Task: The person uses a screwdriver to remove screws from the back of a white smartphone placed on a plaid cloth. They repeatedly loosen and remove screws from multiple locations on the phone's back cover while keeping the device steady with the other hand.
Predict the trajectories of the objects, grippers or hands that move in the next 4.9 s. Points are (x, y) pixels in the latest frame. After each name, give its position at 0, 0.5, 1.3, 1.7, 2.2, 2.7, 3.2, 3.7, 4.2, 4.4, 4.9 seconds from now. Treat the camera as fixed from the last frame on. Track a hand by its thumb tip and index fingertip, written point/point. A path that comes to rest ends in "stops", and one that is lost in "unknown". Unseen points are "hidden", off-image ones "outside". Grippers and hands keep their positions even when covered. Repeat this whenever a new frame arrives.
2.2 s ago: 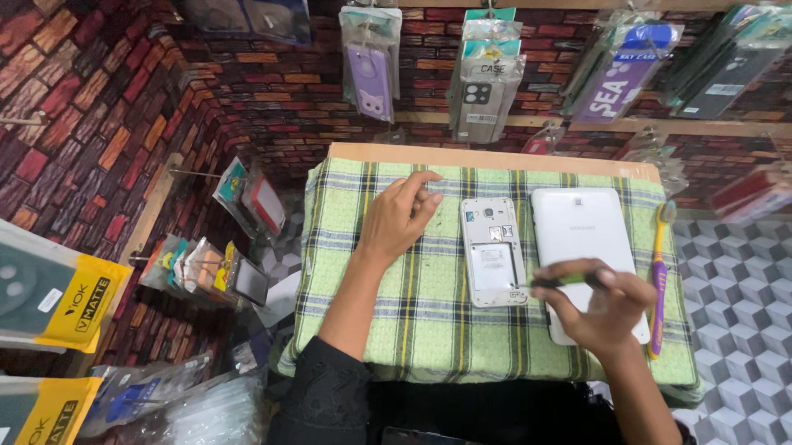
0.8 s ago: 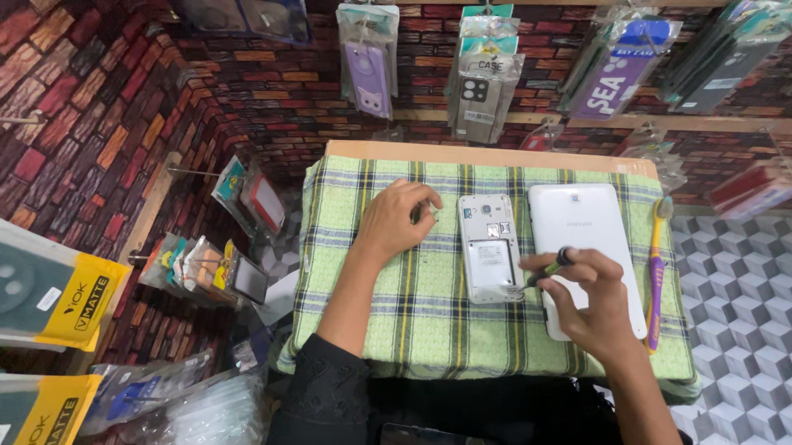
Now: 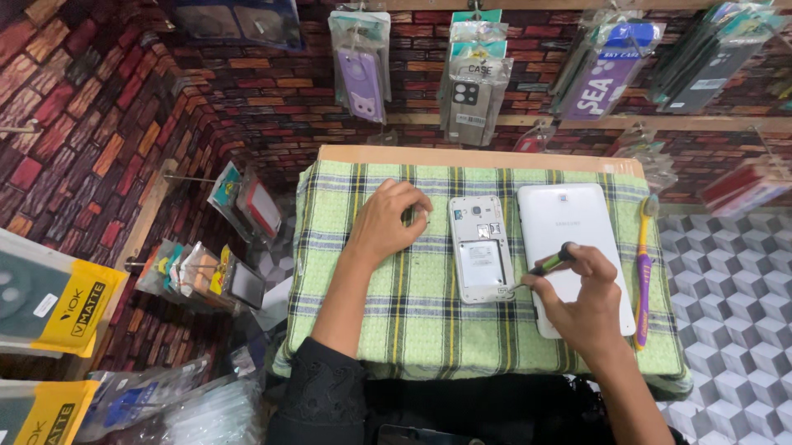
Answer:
black and green screwdriver: (542, 268) (542, 268) (547, 273) (542, 265) (546, 271) (541, 271) (553, 257) (504, 201) (502, 207) stops
left hand: (421, 215)/(424, 212) (421, 217)/(420, 216) (419, 215)/(420, 214) (416, 207)/(422, 205) (425, 215)/(427, 207) (425, 211)/(422, 207) (428, 215)/(425, 211) (442, 218)/(436, 202) stops
right hand: (530, 276)/(571, 246) (534, 277)/(569, 248) (528, 280)/(575, 255) (525, 278)/(566, 247) (535, 286)/(576, 258) (530, 283)/(572, 252) (539, 267)/(589, 232) (484, 210)/(542, 182) (485, 215)/(538, 194) (482, 216)/(533, 196) (482, 217)/(530, 201)

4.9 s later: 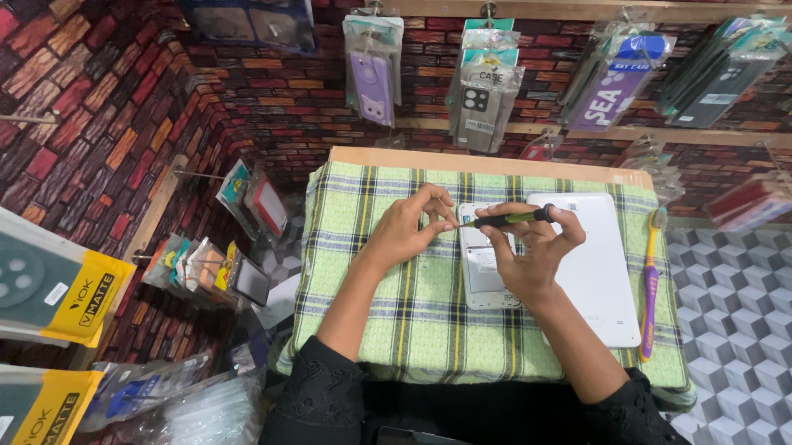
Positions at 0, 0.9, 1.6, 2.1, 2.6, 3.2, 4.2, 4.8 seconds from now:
black and green screwdriver: (507, 219) (529, 205) (520, 205) stops
left hand: (450, 225)/(447, 205) (431, 197)/(432, 176) (432, 199)/(435, 186) (428, 221)/(434, 219) (433, 237)/(432, 232) (424, 234)/(423, 232) (415, 283)/(422, 273) (428, 257)/(425, 254)
right hand: (487, 223)/(536, 209) (516, 208)/(558, 185) (521, 208)/(555, 181) (515, 204)/(554, 177) (510, 206)/(543, 170) (520, 202)/(555, 172) (511, 210)/(545, 176) (507, 207)/(546, 174)

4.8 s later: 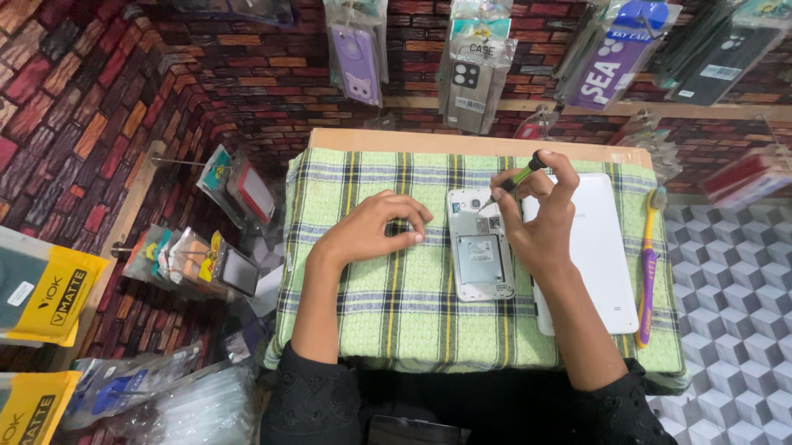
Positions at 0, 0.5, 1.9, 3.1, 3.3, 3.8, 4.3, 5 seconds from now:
black and green screwdriver: (511, 183) (505, 189) (499, 190) (496, 195) (509, 191) (493, 211) (491, 214) (534, 187)
left hand: (420, 242)/(417, 239) (420, 222)/(417, 216) (409, 207)/(416, 197) (424, 217)/(428, 201) (428, 218)/(432, 200) (443, 228)/(449, 193) (442, 229)/(450, 195) (439, 215)/(440, 177)
right hand: (500, 189)/(540, 154) (494, 190)/(535, 157) (492, 195)/(523, 163) (487, 196)/(526, 172) (495, 193)/(548, 171) (478, 216)/(530, 202) (474, 220)/(524, 204) (516, 189)/(568, 183)

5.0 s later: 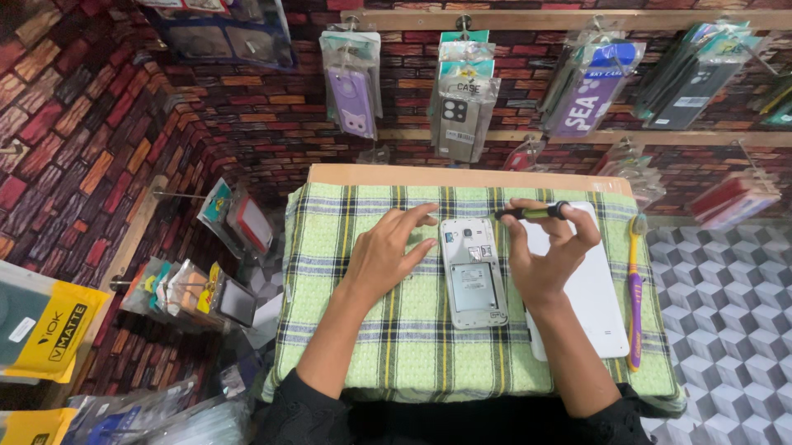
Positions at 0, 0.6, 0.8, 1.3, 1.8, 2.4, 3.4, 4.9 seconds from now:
black and green screwdriver: (523, 214) (515, 209) (499, 222) (496, 231) (494, 235) (491, 236) (513, 207) (509, 208)
left hand: (434, 242)/(433, 206) (432, 239)/(434, 211) (439, 250)/(446, 226) (443, 251)/(442, 245) (444, 253)/(447, 245) (444, 258)/(445, 241) (439, 246)/(440, 231) (438, 246)/(439, 231)
right hand: (507, 216)/(555, 209) (506, 210)/(548, 196) (492, 224)/(538, 209) (482, 235)/(533, 220) (480, 238)/(531, 224) (478, 239)/(529, 224) (507, 208)/(544, 190) (503, 210)/(536, 190)

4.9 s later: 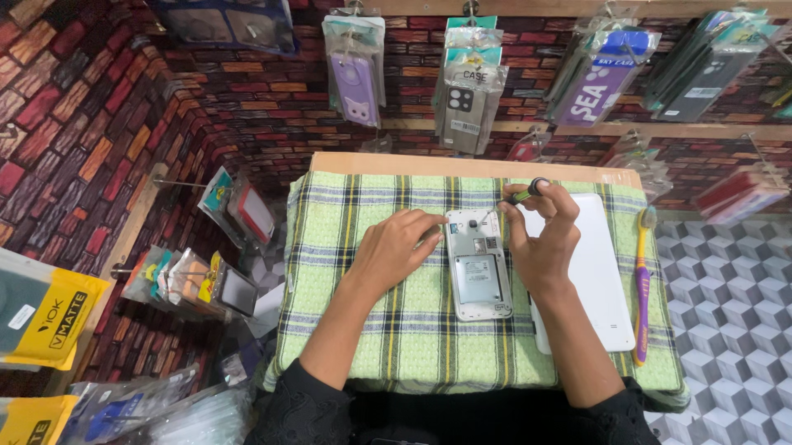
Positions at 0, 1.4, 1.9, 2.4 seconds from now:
right hand: (508, 201)/(542, 182) (498, 193)/(541, 164) (505, 196)/(536, 164) (508, 192)/(540, 157)

